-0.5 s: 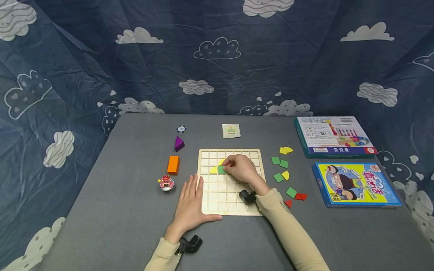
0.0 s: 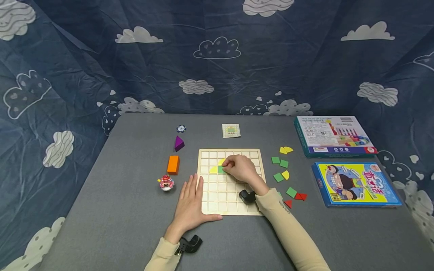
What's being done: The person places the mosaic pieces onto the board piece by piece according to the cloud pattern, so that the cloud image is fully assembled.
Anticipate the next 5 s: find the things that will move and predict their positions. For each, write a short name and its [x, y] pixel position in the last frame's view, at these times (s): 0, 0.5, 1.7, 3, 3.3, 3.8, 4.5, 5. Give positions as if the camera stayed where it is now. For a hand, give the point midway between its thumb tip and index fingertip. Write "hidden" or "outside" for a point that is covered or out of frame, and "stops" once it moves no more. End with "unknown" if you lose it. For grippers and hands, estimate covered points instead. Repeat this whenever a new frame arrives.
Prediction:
green square tile: [279, 178] [279, 178] [278, 178] [276, 175] [274, 175] [266, 171] [240, 168] [231, 168]
right hand: [229, 168] [238, 166] [283, 172] [278, 175] [277, 174] [272, 170] [248, 167] [239, 166]

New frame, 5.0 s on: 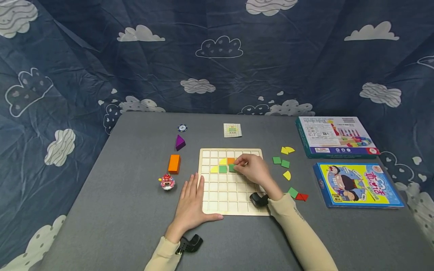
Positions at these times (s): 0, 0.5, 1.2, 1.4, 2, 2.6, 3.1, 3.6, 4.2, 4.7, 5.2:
green square tile: [277, 160] [277, 160] [277, 160] [277, 160] [277, 160] [276, 160] [275, 159] [277, 160] [276, 163] [268, 163] [248, 167]
right hand: [240, 166] [239, 167] [239, 167] [239, 167] [241, 168] [266, 162] [281, 160] [282, 160] [281, 163] [274, 163] [256, 165]

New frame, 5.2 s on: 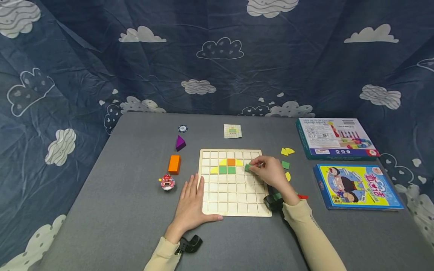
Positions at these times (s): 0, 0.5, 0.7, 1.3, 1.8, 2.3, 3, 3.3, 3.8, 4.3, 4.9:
green square tile: [248, 168] [241, 169] stops
right hand: [256, 166] [249, 166] [248, 167] [248, 167] [248, 167] [248, 168] [255, 171] [269, 169] [287, 171] [292, 175] [290, 175]

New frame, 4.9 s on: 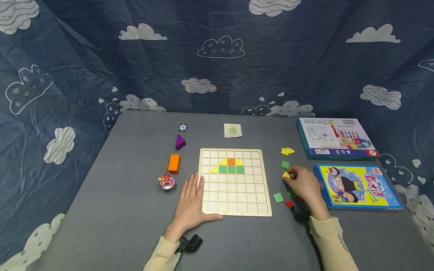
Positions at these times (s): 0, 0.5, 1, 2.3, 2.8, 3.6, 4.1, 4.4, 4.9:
yellow quarter-circle tile: [286, 175] [284, 175] [272, 170] [249, 170] stops
right hand: [290, 174] [288, 174] [276, 170] [255, 168] [256, 169] [261, 169] [283, 155] [288, 151] [289, 150]

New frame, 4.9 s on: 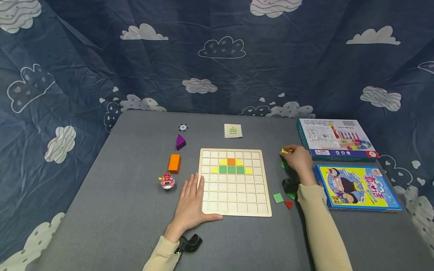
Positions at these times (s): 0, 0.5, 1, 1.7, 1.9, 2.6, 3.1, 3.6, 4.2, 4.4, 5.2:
yellow quarter-circle tile: [284, 151] [283, 152] [280, 153] [273, 153] [264, 155] [233, 167] [219, 174] [215, 177] stops
right hand: [289, 151] [288, 153] [284, 154] [279, 153] [272, 156] [237, 162] [224, 168] [220, 172] [220, 175] stops

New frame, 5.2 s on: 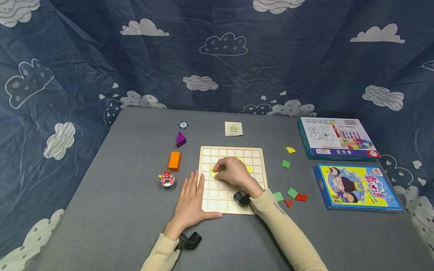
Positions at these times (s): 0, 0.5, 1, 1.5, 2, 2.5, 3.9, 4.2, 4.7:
green square tile: [286, 164] [286, 164] [286, 164] [286, 164] [286, 163] [286, 163] [284, 167] [277, 166] [255, 170]
right hand: [221, 174] [222, 175] [230, 173] [262, 162] [285, 157] [289, 162] [289, 168] [281, 168] [260, 172]

